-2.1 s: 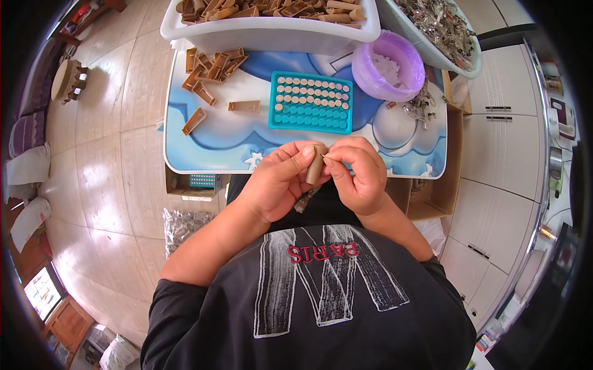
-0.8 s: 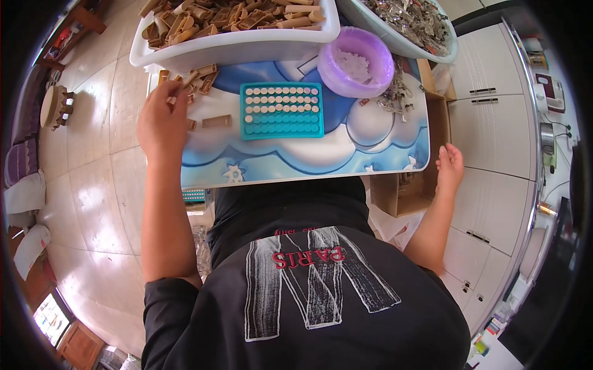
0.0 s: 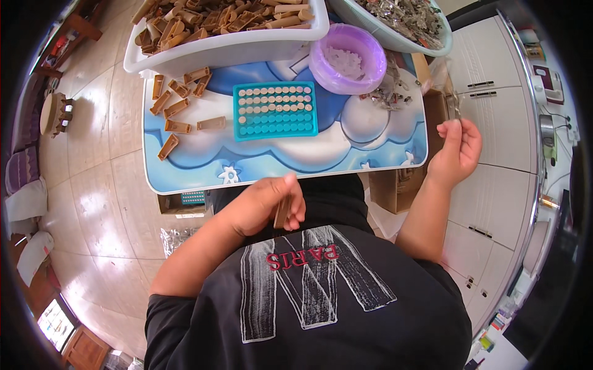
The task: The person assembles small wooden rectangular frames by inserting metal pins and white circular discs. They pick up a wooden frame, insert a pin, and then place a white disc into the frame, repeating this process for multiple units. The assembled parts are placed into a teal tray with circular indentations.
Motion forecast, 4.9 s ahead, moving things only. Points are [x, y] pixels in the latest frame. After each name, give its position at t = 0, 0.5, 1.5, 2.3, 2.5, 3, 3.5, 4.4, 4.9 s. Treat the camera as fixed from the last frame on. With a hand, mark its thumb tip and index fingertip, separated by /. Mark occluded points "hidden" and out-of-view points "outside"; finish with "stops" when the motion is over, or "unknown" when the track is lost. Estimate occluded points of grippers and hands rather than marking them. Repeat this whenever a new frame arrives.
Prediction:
brown casing base half: [283, 211] [281, 189] [265, 170] [272, 182] [282, 179] [276, 171] [278, 168] [264, 158] [262, 164]
LED wire bundle: [455, 107] [310, 184] [292, 210] [290, 190] [307, 191] [282, 205] [281, 201] [270, 192] [273, 196]
left hand: [293, 177]/[295, 211] [292, 159]/[314, 163] [292, 165]/[295, 160] [296, 179]/[298, 171] [295, 172]/[300, 167] [258, 143]/[283, 143] [266, 147]/[286, 142] [254, 142]/[264, 137] [254, 151]/[265, 143]
right hand: [451, 122]/[455, 117] [331, 185]/[338, 180] [308, 209]/[310, 211] [312, 154]/[319, 151] [312, 152]/[318, 149] [281, 162]/[284, 157] [286, 156]/[287, 150] [279, 179]/[276, 172] [288, 159]/[287, 150]

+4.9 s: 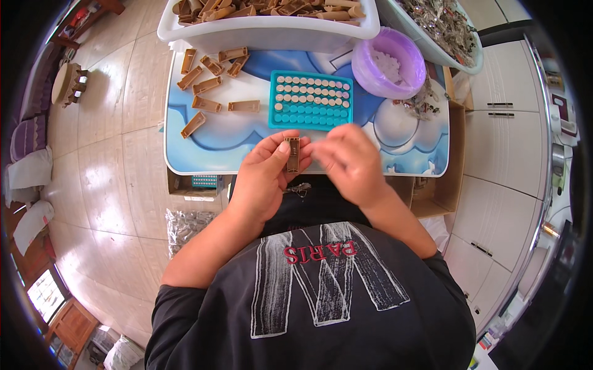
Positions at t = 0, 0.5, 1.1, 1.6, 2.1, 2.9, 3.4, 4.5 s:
brown casing base half: [292, 154] [292, 147] [279, 144] [276, 142] [276, 142] [278, 144] [273, 146] [294, 148]
brown casing cover half: [244, 105] [244, 105] [244, 105] [244, 105] [244, 105] [244, 105] [244, 105] [374, 134]
LED wire bundle: [299, 189] [297, 180] [284, 180] [282, 176] [282, 175] [282, 179] [282, 180] [299, 183]
silver button battery: [346, 105] [343, 108] [280, 134] [276, 135] [277, 135] hidden hidden [295, 144]
silver button battery: [278, 106] [278, 106] [278, 106] [277, 122] [277, 132] hidden hidden [295, 140]
silver button battery: [287, 98] [287, 98] [287, 98] [287, 98] [285, 98] [277, 131] hidden [295, 135]
left hand: [285, 140]/[296, 134] [283, 134]/[295, 129] [271, 132]/[283, 125] [266, 130]/[280, 123] [267, 130]/[280, 123] [267, 130]/[281, 124] [267, 131]/[281, 128] [282, 131]/[298, 127]
right hand: [320, 153]/[321, 144] [343, 114]/[349, 112] [293, 131]/[296, 125] [287, 123]/[290, 118] [291, 106]/[292, 98] [286, 131]/[289, 126] [276, 117]/[279, 108] [376, 147]/[385, 118]

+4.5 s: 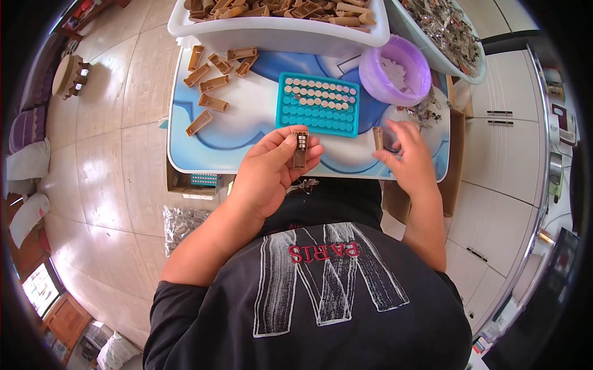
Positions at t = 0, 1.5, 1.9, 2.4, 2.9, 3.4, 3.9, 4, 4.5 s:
brown casing base half: [300, 150] [321, 163] [320, 163] [323, 163] [323, 163] [323, 165] [326, 171] [330, 170] [343, 154]
brown casing cover half: [378, 139] [344, 161] [329, 165] [334, 161] [330, 162] [328, 165] [329, 171] [332, 169] [343, 153]
LED wire bundle: [304, 185] [318, 197] [314, 201] [316, 199] [316, 199] [315, 202] [317, 204] [318, 208] [318, 193]
silver button battery: [302, 146] [325, 160] hidden hidden hidden hidden hidden hidden hidden
silver button battery: [302, 142] [327, 156] hidden hidden hidden hidden hidden hidden hidden
silver button battery: [302, 137] [328, 151] hidden hidden hidden hidden hidden hidden hidden
left hand: [289, 133]/[305, 129] [317, 147]/[329, 144] [320, 148]/[330, 145] [319, 147]/[331, 145] [320, 147]/[334, 147] [320, 149]/[335, 149] [324, 150]/[336, 159] [324, 148]/[339, 162] [333, 179]/[328, 163]
right hand: [380, 152]/[389, 124] [330, 187]/[357, 130] [317, 194]/[343, 131] [324, 190]/[349, 122] [322, 189]/[339, 125] [317, 194]/[332, 129] [332, 166]/[332, 145] [337, 158]/[334, 151] [356, 142]/[348, 140]

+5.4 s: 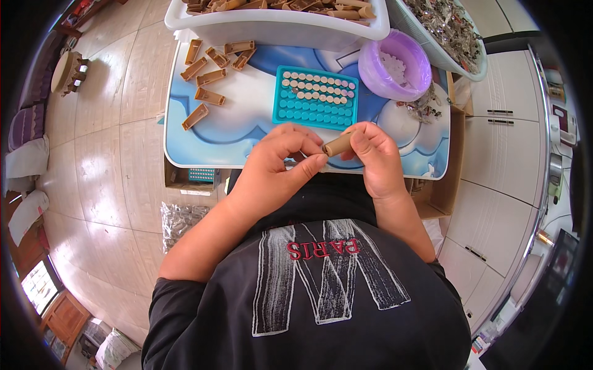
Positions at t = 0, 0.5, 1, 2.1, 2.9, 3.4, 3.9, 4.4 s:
brown casing base half: [339, 146] [337, 145] [335, 148] [334, 146] [336, 148] [340, 154] [334, 162] [328, 173]
brown casing cover half: [339, 144] [338, 143] [336, 145] [337, 141] [344, 137] [347, 138] [341, 147] [332, 159]
LED wire bundle: [296, 157] [294, 161] [289, 161] [287, 155] [285, 152] [297, 170] [300, 178] [296, 200]
left hand: [321, 159]/[318, 158] [318, 158]/[317, 153] [316, 155]/[314, 155] [311, 146]/[311, 147] [310, 149]/[305, 145] [308, 175]/[319, 145] [305, 145]/[324, 150] [316, 159]/[334, 163]
right hand: [360, 130]/[344, 137] [355, 129]/[340, 135] [351, 130]/[344, 137] [344, 144]/[339, 131] [349, 143]/[345, 129] [360, 139]/[344, 129] [350, 150]/[340, 135] [338, 167]/[331, 146]

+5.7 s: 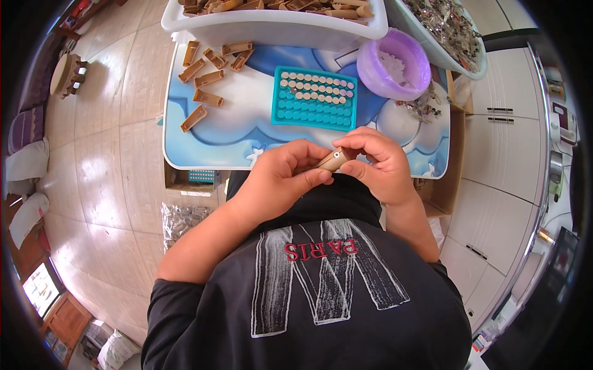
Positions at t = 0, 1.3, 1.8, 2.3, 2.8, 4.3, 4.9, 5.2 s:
brown casing base half: [334, 162] [321, 159] [319, 158] [316, 152] [318, 151] [322, 149] stops
brown casing cover half: [334, 160] [322, 159] [320, 157] [317, 152] [319, 150] [323, 148] stops
small clear plastic tab: hidden hidden [386, 55] [405, 50] [333, 143] stops
left hand: [329, 173]/[331, 160] [317, 146]/[332, 141] [315, 143]/[332, 140] [309, 135]/[329, 134] [313, 134]/[330, 135] [318, 129]/[337, 136] stops
right hand: [343, 168]/[339, 142] [392, 65]/[387, 65] [394, 57]/[392, 54] [407, 62]/[407, 58] [344, 152]/[347, 147] stops

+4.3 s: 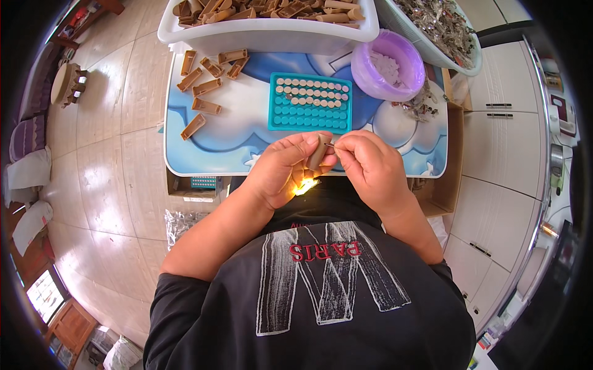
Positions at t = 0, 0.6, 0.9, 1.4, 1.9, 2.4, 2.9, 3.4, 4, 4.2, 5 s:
brown casing base half: [318, 153] [319, 153] [320, 154] [326, 169] [336, 164] [474, 174] hidden hidden hidden hidden hidden
brown casing cover half: [319, 152] [320, 152] [321, 153] [326, 168] [336, 162] [475, 173] hidden hidden hidden hidden hidden
LED wire bundle: [304, 186] [303, 184] [307, 186] [303, 188] [408, 172] [459, 164] hidden hidden hidden hidden hidden
brown casing base half: [238, 67] [238, 67] [238, 67] [238, 67] [238, 67] [238, 67] [238, 67] [233, 64] [262, 132] [274, 136] [328, 156]
LED wire bundle: hidden hidden hidden hidden hidden hidden hidden [444, 143] [415, 136] [409, 132] hidden
left hand: [314, 133]/[333, 139] [315, 136]/[334, 142] [314, 136]/[334, 141] [330, 150]/[335, 153] [322, 163]/[322, 150] [210, 108]/[192, 86] [244, 86]/[244, 64] [241, 65]/[239, 57] [252, 114]/[266, 105] [310, 134]/[324, 143] [329, 162]/[332, 163]
right hand: [341, 152]/[344, 146] [336, 153]/[341, 146] [337, 153]/[341, 146] [341, 158]/[336, 148] [352, 164]/[346, 152] [482, 180]/[475, 175] [441, 186]/[437, 186] [438, 137]/[443, 129] [420, 149]/[424, 147] [418, 149]/[422, 145] [342, 155]/[343, 146]

